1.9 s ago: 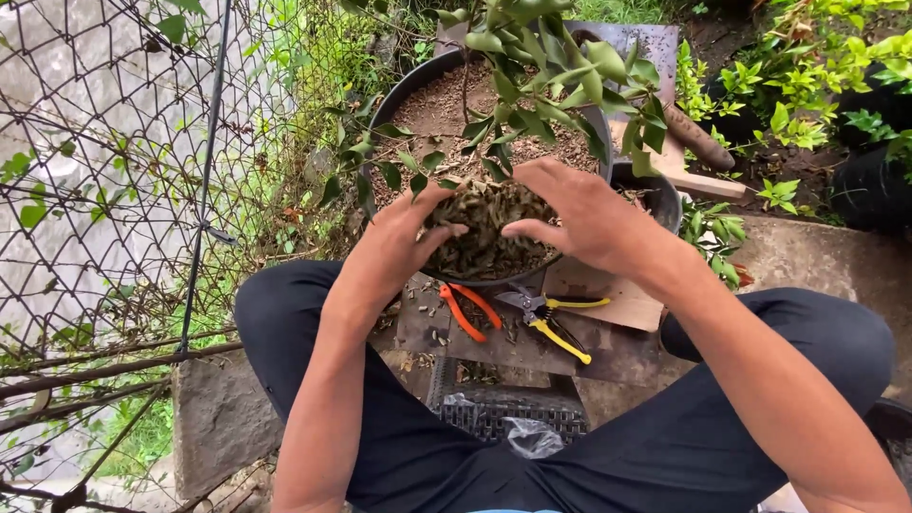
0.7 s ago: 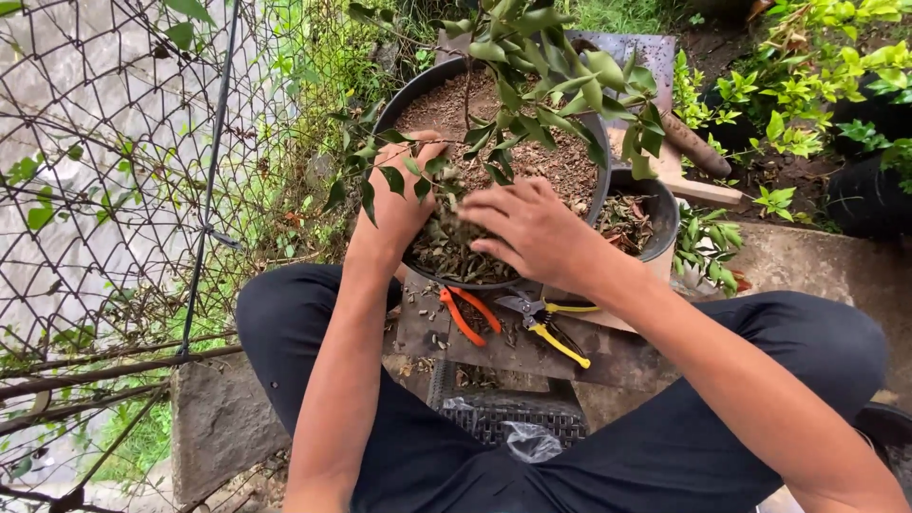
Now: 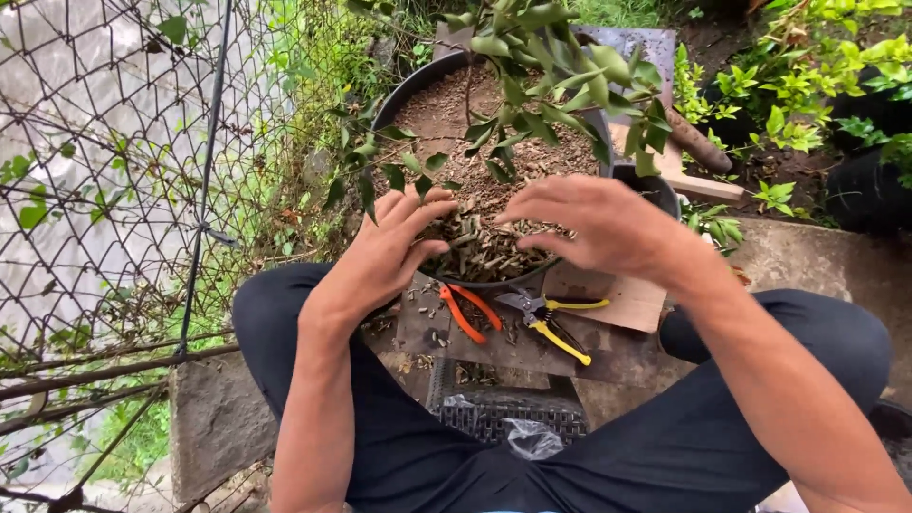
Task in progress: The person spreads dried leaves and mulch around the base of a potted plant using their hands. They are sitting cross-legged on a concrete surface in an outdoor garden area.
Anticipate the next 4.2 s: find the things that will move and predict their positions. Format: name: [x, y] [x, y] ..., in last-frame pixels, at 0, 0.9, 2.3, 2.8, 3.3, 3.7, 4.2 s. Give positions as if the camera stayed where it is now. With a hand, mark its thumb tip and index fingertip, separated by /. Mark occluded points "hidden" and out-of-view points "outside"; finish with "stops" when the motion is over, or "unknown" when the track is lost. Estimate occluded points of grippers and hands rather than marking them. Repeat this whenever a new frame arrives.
bunch of dried leaves: [479, 239] [478, 240] [491, 236] [490, 232] [480, 235] [472, 236] [471, 222]
left hand: [448, 245]/[454, 201] [475, 230]/[470, 188] [477, 242]/[470, 201] [454, 234]/[446, 194] [465, 258]/[462, 200] [444, 266]/[440, 195] [448, 250]/[454, 191]
right hand: [522, 244]/[508, 214] [503, 233]/[510, 217] [639, 170]/[632, 165] [584, 184]/[578, 175] [496, 264]/[486, 182] [489, 253]/[492, 185] [486, 243]/[478, 176]

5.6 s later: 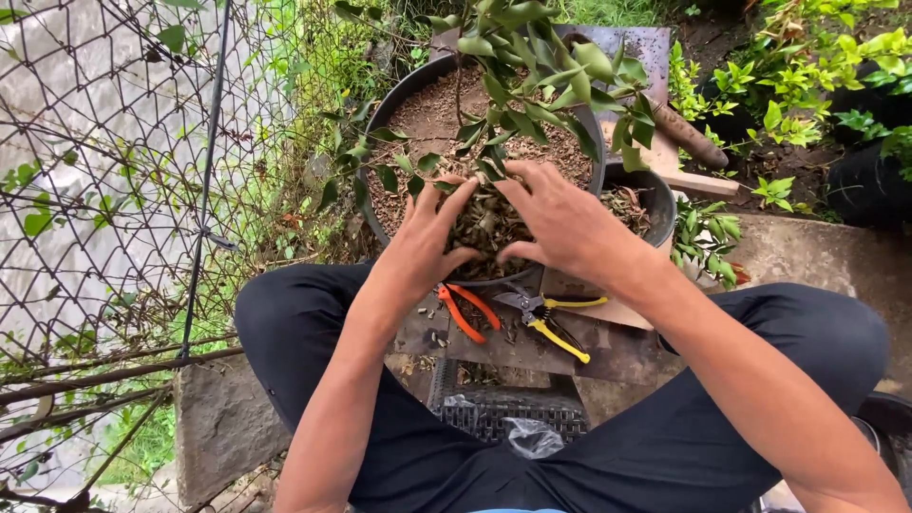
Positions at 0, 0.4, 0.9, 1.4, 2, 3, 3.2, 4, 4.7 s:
left hand: [473, 256]/[472, 180] [469, 234]/[475, 189] [471, 255]/[482, 187] [453, 253]/[433, 193] [487, 244]/[483, 183] [471, 219]/[471, 183] [475, 227]/[483, 199] [443, 182]/[436, 151] [455, 185]/[452, 176]
right hand: [497, 246]/[497, 174] [506, 218]/[502, 186] [506, 237]/[508, 198] [523, 213]/[537, 181] [510, 224]/[514, 190] [514, 211]/[523, 195] [505, 218]/[513, 195] [604, 163]/[625, 151] [595, 163]/[584, 144]

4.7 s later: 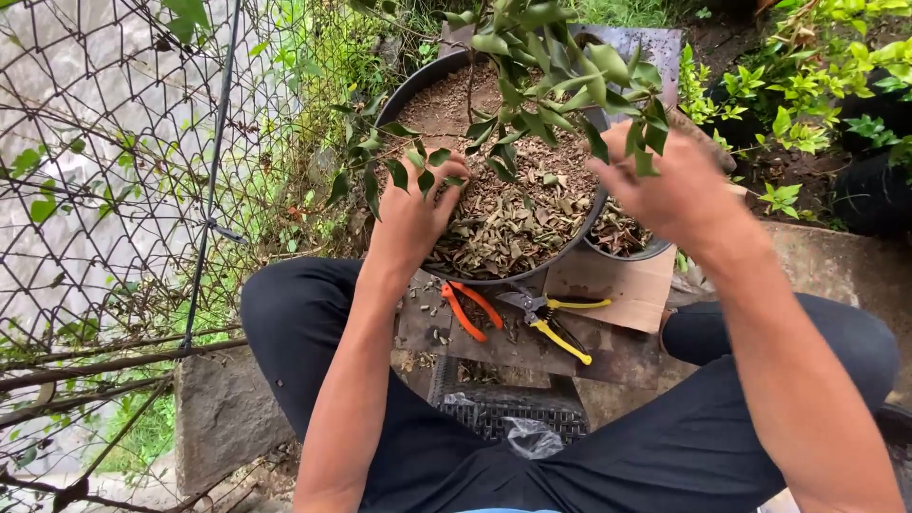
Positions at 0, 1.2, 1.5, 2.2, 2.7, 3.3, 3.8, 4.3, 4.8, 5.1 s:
bunch of dried leaves: [496, 238] [492, 241] [473, 238] [446, 245] [475, 249] [480, 225] [498, 236] [490, 235] [491, 239] [497, 242]
left hand: [458, 185]/[456, 176] [469, 199]/[475, 179] [421, 188]/[416, 180] [412, 220]/[435, 201] [467, 267]/[453, 204] [467, 240]/[460, 191] [491, 265]/[495, 200] [464, 264]/[444, 185] [486, 246]/[480, 182] [475, 236]/[490, 186]
right hand: [600, 165]/[589, 146] [525, 190]/[500, 180] [532, 189]/[508, 182] [460, 254]/[442, 222] [505, 261]/[493, 206] [514, 216]/[492, 186] [518, 248]/[499, 194] [531, 234]/[527, 181] [512, 233]/[501, 205] [523, 219]/[525, 194]

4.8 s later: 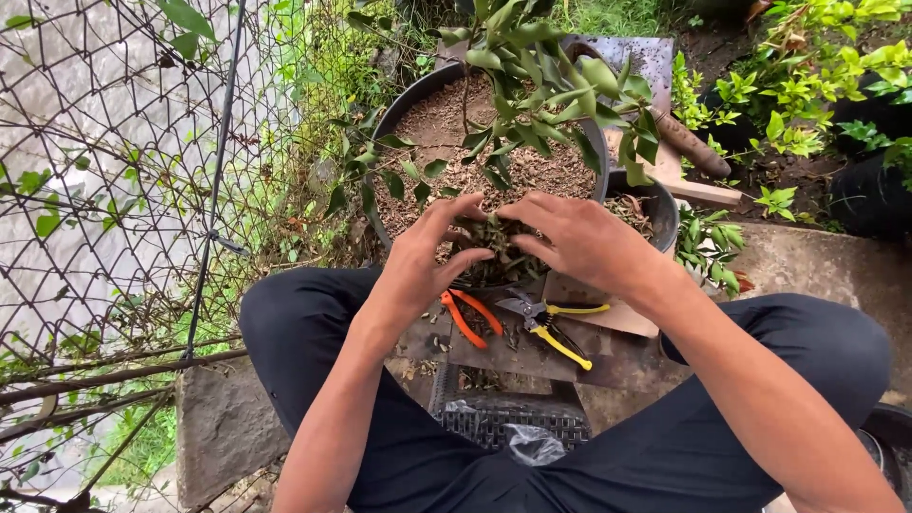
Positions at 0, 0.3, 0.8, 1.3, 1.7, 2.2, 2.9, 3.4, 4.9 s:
left hand: [489, 253]/[482, 189] [477, 242]/[491, 193] [474, 247]/[477, 201] [481, 246]/[481, 218] [506, 264]/[495, 208] [480, 236]/[480, 220] [476, 233]/[476, 223] [485, 243]/[486, 227] [475, 276]/[472, 227]
right hand: [514, 239]/[503, 212] [525, 226]/[527, 201] [517, 230]/[518, 214] [524, 225]/[517, 208] [542, 212]/[527, 201] [535, 210]/[534, 191] [562, 194]/[558, 186] [637, 194]/[646, 188] [509, 269]/[507, 213]

